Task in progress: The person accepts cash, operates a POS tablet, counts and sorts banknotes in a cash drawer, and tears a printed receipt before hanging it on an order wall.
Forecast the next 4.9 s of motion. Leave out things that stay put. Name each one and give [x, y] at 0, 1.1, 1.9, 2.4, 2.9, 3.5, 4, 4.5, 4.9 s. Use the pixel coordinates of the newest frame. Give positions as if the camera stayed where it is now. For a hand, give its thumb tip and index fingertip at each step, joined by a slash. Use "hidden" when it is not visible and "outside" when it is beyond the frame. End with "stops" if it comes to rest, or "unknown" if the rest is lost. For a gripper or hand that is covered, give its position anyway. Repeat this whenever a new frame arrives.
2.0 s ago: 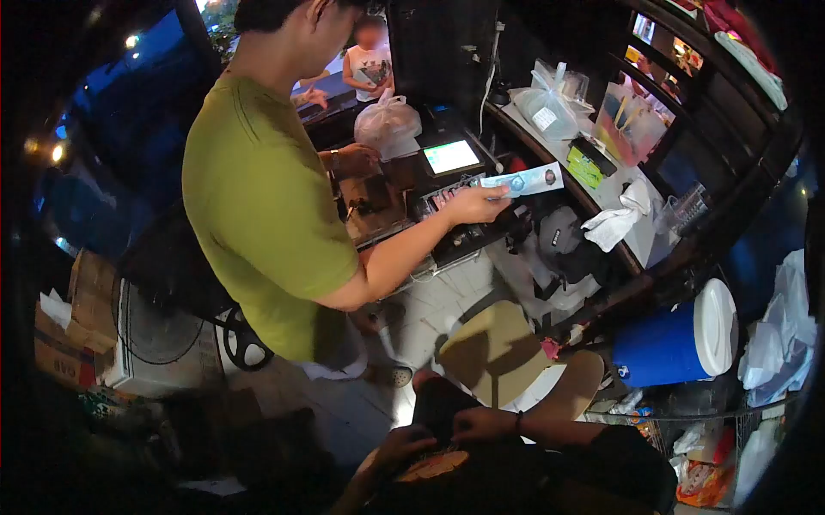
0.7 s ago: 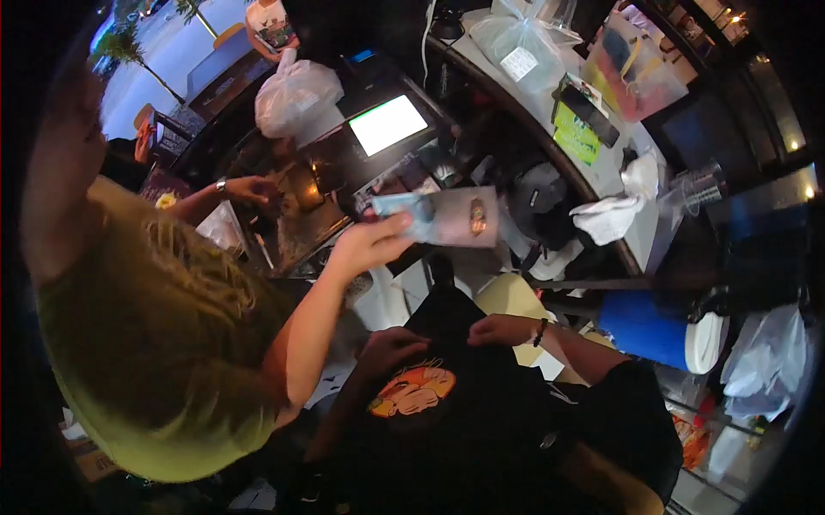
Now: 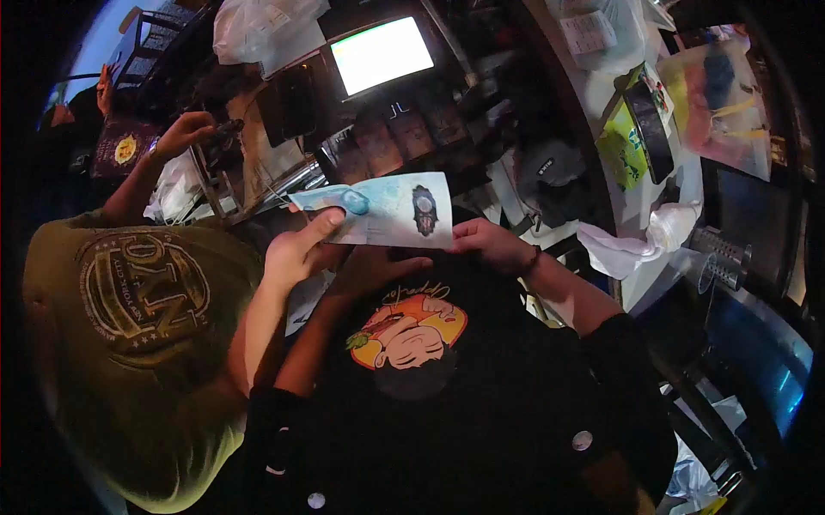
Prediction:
light blue 1000 banknote: [376, 210] [376, 210] [376, 210] [376, 210] [376, 210] [376, 210] [376, 210] [376, 210] [279, 214]
left hand: [427, 265]/[418, 246] [387, 207]/[400, 193] [381, 171]/[386, 161] [401, 239]/[398, 232] [393, 237]/[391, 232] [265, 232]/[263, 214] [263, 245]/[262, 234] [260, 246]/[259, 233] [249, 248]/[250, 244]
right hand: [444, 244]/[454, 253] [522, 307]/[518, 305] [521, 310]/[516, 306] [521, 296]/[517, 283] [519, 284]/[512, 272] [522, 294]/[521, 288] [522, 295]/[518, 296] [490, 216]/[492, 200] [272, 205]/[271, 196]

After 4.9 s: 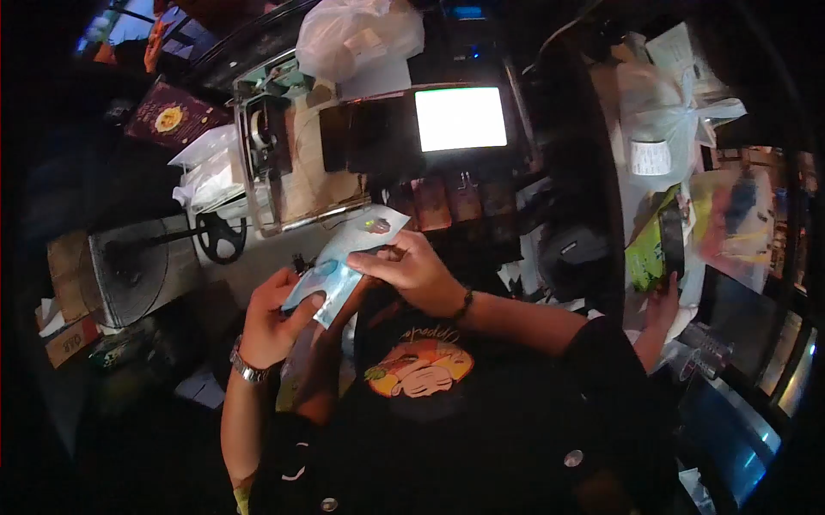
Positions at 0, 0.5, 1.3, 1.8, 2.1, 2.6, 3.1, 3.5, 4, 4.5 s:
light blue 1000 banknote: [346, 263] [393, 226] [302, 197] [293, 192] stops
left hand: [322, 297]/[320, 292] [280, 283]/[277, 270] [303, 209]/[293, 201] stops
right hand: [359, 266]/[354, 252] [415, 230]/[424, 204] [498, 117]/[504, 99] [502, 112]/[507, 100] [503, 114]/[509, 100] [502, 121]/[506, 101] [428, 122]/[427, 103] [463, 126]/[466, 106] [452, 128]/[452, 111] [446, 130]/[446, 112]

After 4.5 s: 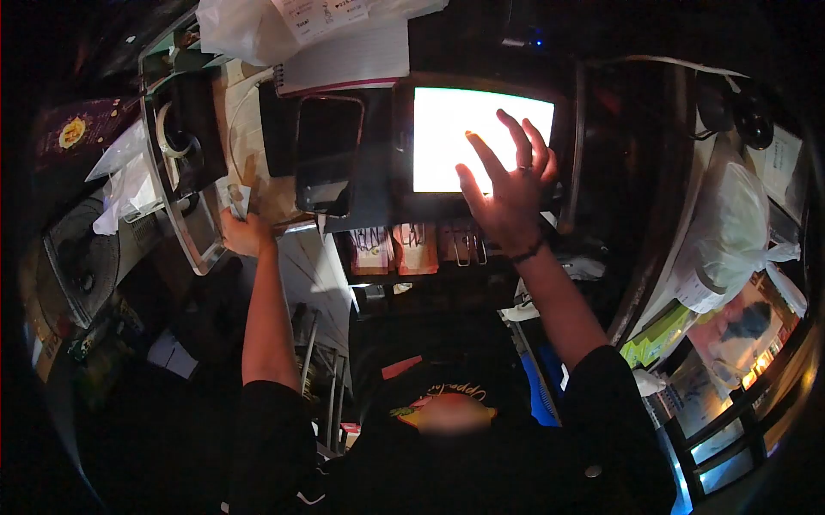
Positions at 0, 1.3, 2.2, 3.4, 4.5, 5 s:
left hand: [247, 213]/[230, 205] [247, 214]/[232, 205] [249, 209]/[232, 206] [249, 209]/[229, 203] [213, 81]/[219, 62] [221, 83]/[226, 62]
right hand: [465, 168]/[472, 139] [496, 164]/[512, 134] [446, 233]/[465, 204] [436, 189]/[463, 155] [433, 182]/[452, 131] [418, 168]/[441, 109]

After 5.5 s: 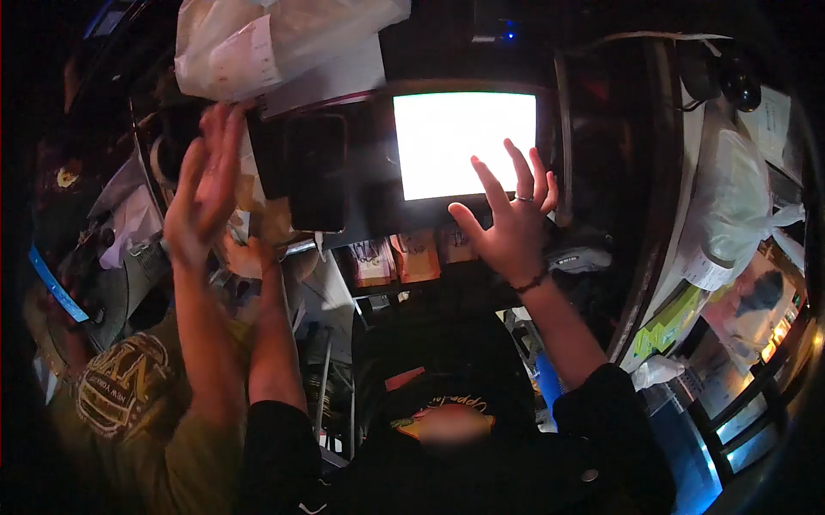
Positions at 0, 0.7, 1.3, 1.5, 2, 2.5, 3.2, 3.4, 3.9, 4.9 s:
right hand: [457, 205]/[475, 160] [421, 184]/[432, 140] [409, 181]/[424, 136] [417, 167]/[434, 121] [526, 195]/[551, 164] [538, 174]/[576, 145] [553, 167]/[574, 143] stops

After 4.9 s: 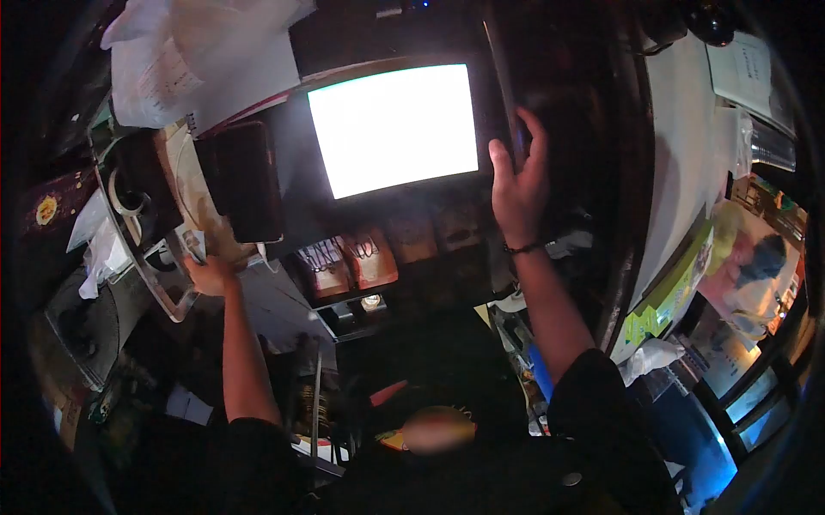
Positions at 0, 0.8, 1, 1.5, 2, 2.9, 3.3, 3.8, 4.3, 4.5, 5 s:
right hand: [497, 139]/[521, 110] [440, 193]/[446, 157] [448, 187]/[454, 152] [428, 169]/[426, 130] [447, 196]/[444, 172] [457, 202]/[462, 186] [482, 180]/[482, 157] [478, 182]/[481, 161] [458, 183]/[455, 162] [443, 192]/[439, 170] [465, 186]/[466, 161]

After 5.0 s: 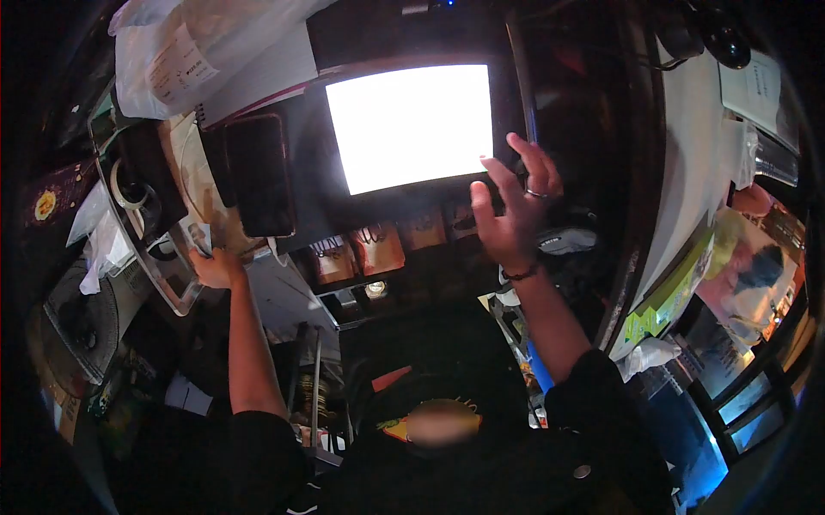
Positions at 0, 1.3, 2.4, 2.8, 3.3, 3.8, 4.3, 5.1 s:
light blue 1000 banknote: [198, 238] [198, 234] [301, 315] [380, 316] [404, 351] [404, 360] [399, 363] [440, 368]
left hand: [213, 247]/[194, 242] [212, 244]/[193, 240] [307, 307]/[298, 287] [389, 316]/[369, 276] [416, 355]/[409, 315] [415, 369]/[408, 329] [410, 370]/[404, 330] [452, 367]/[446, 344]
right hand: [478, 186]/[481, 162] [504, 156]/[542, 120] [515, 136]/[542, 115] [516, 139]/[544, 116] [512, 139]/[539, 117] [513, 142]/[543, 119] [514, 145]/[542, 120] [493, 255]/[503, 236]

